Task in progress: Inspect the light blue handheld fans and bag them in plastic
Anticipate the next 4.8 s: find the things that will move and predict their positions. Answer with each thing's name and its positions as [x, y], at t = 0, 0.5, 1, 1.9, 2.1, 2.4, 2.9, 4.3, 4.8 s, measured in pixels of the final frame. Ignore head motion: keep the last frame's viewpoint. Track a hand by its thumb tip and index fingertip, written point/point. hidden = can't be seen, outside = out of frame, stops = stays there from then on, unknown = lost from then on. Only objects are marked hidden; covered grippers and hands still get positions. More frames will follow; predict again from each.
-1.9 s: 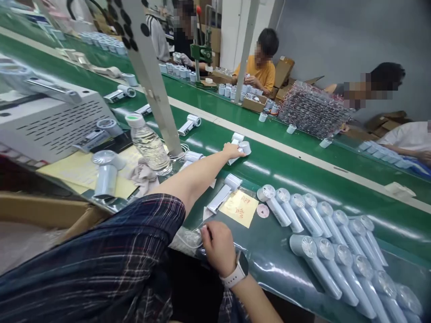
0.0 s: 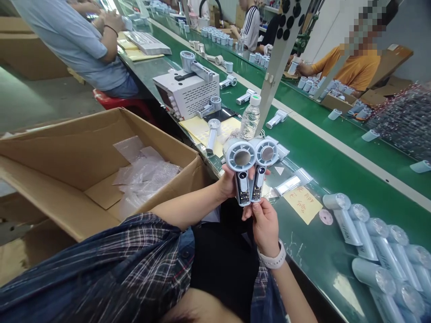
light blue handheld fan: [241, 170] [277, 168] [259, 175] [263, 179] [262, 180] [262, 184] [263, 181] [266, 190] [261, 189]
light blue handheld fan: [263, 166] [272, 187] [298, 198] [293, 198] [293, 198] [290, 202] [285, 201] hidden [287, 206]
left hand: [225, 165]/[247, 178] [262, 200]/[268, 191] [264, 195]/[263, 179] [264, 201]/[263, 186] [264, 196]/[264, 182] [265, 197]/[262, 187] [267, 199]/[263, 184] [261, 192]/[262, 184] [264, 204]/[265, 189]
right hand: [255, 200]/[251, 210] [272, 203]/[277, 188] [287, 205]/[284, 196] [281, 211]/[281, 202] [282, 209]/[282, 200] [281, 210]/[278, 201] [279, 208]/[277, 203] unknown

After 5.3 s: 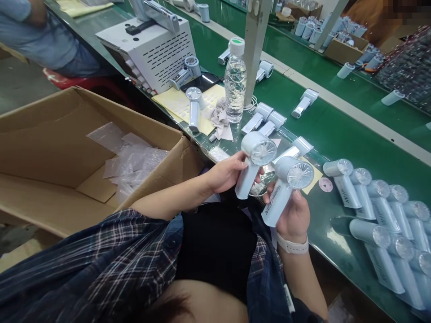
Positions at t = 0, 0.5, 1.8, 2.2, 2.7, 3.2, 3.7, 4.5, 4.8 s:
light blue handheld fan: [253, 162] [263, 170] [232, 134] [262, 164] hidden hidden hidden hidden hidden
light blue handheld fan: [286, 187] [287, 185] hidden [317, 177] hidden hidden hidden hidden hidden
light blue handheld fan: [298, 148] [298, 148] [298, 148] [298, 148] [294, 148] [288, 146] [283, 145] [281, 131] [293, 114]
light blue handheld fan: [305, 102] [305, 102] [305, 102] [305, 102] [305, 102] [305, 102] [337, 92] [303, 89] [334, 77]
white charging cable: [253, 183] [253, 183] [253, 183] [253, 183] [253, 183] [253, 183] [253, 183] [250, 187] [268, 178]
left hand: [250, 166]/[255, 160] [260, 175]/[256, 164] [231, 131]/[229, 92] [270, 169]/[267, 126] [304, 177]/[309, 153] [298, 156]/[292, 141] [298, 136]/[289, 138] [279, 112]/[297, 128] [283, 94]/[303, 119]
right hand: [296, 187]/[284, 181] [293, 181]/[290, 169] unknown

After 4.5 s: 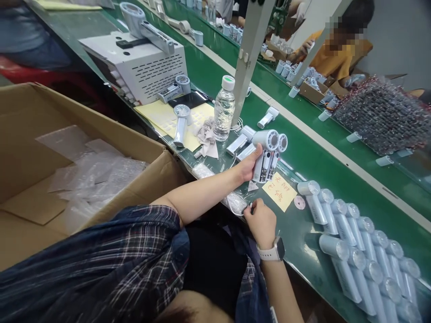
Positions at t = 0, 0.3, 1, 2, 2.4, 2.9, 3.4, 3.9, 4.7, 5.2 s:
light blue handheld fan: [263, 153] [272, 141] [265, 148] [264, 152] [271, 161] [273, 154] [274, 156] [278, 160] stops
light blue handheld fan: [277, 154] [291, 143] [282, 141] [284, 141] [290, 149] [309, 173] [304, 170] stops
white charging cable: [232, 206] [250, 200] [245, 187] [248, 191] stops
left hand: [261, 138]/[275, 153] [265, 127]/[280, 148] [258, 135]/[269, 155] [258, 141]/[271, 158] [273, 158]/[280, 164] [278, 152]/[275, 157] [280, 170]/[279, 160] [281, 173]/[285, 163] [283, 169]/[279, 165] [282, 169]/[280, 164]
right hand: [251, 207]/[253, 208] [264, 189]/[263, 186] [260, 178]/[258, 187] [270, 179]/[264, 187] [286, 182]/[290, 173] [300, 182]/[292, 178] [288, 184]/[285, 181] [289, 183]/[285, 181] [292, 183]/[287, 181] [295, 183]/[286, 182]

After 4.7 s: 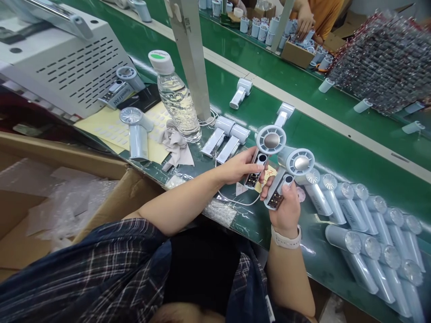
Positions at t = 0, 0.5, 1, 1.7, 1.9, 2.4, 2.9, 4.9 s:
light blue handheld fan: [265, 153] [265, 154] [263, 159] [261, 164] [259, 164] [266, 165] [259, 182] [192, 187]
light blue handheld fan: [291, 174] [292, 174] [290, 177] [286, 179] [289, 184] [294, 183] [286, 188] [387, 262]
left hand: [267, 169]/[265, 161] [266, 168]/[266, 160] [260, 155]/[260, 153] [266, 177]/[267, 162] [264, 166]/[264, 160] [265, 168]/[266, 160] [260, 188]/[250, 170] [208, 216]/[177, 160]
right hand: [283, 182]/[277, 179] [286, 181]/[276, 180] [302, 178]/[279, 177] [299, 179]/[286, 175] [299, 180]/[284, 181] [305, 184]/[291, 180] [289, 184]/[285, 174] [338, 269]/[409, 251]

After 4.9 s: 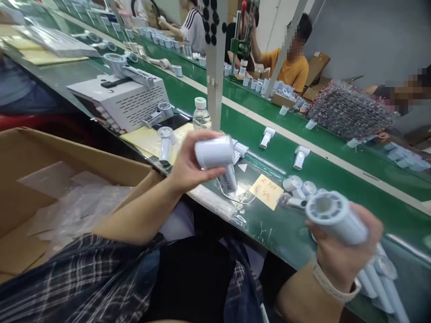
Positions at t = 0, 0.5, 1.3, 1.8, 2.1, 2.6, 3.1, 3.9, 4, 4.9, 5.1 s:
light blue handheld fan: [220, 160] [255, 203] hidden hidden hidden hidden hidden hidden hidden hidden hidden
light blue handheld fan: [327, 214] [279, 200] hidden hidden hidden hidden hidden hidden hidden hidden hidden
light blue handheld fan: [300, 157] [300, 157] [300, 157] [283, 141] [275, 133] [240, 149] [242, 166] [241, 164] [247, 161] [248, 154] [249, 154]
light blue handheld fan: [267, 137] [267, 137] [267, 137] [267, 137] [267, 135] [219, 143] [222, 148] [238, 150] [233, 149] [228, 140] [227, 138]
white charging cable: [229, 197] [229, 197] [229, 197] [229, 197] [229, 197] [229, 197] [229, 197] [229, 197] [229, 197] [223, 191] [225, 194]
left hand: [224, 178]/[216, 145] [256, 219]/[261, 194] [256, 183]/[258, 181] [256, 170]/[255, 170] [258, 169]/[255, 169] [249, 152]/[255, 161] [251, 156]/[254, 172] [253, 165]/[257, 174] [250, 157]/[255, 169] [229, 142]/[243, 161] [231, 149]/[245, 164]
right hand: [302, 224]/[337, 206] [275, 211]/[291, 194] unknown

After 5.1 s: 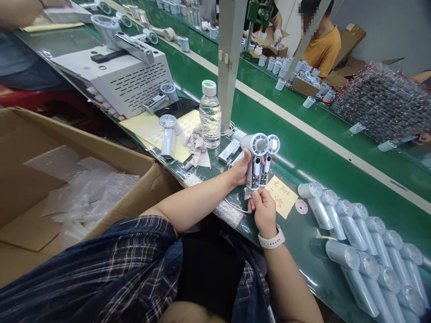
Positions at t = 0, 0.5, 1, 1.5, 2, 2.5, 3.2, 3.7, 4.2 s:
light blue handheld fan: [269, 157] [265, 154] [272, 158] [282, 187] [297, 183] [294, 182] [296, 184] stops
light blue handheld fan: [257, 157] [252, 153] [259, 160] [291, 170] [271, 160] [274, 163] stops
left hand: [247, 148]/[260, 164] [241, 138]/[257, 159] [248, 152]/[264, 166] [272, 193]/[274, 184] [271, 172]/[268, 166] [274, 182]/[270, 168] [273, 179]/[269, 168] [273, 176]/[268, 167] [272, 175]/[272, 163]
right hand: [253, 188]/[254, 200] [260, 187]/[256, 196] [264, 187]/[259, 197] [277, 190]/[282, 180] [290, 189]/[288, 186] [280, 191]/[288, 182] stops

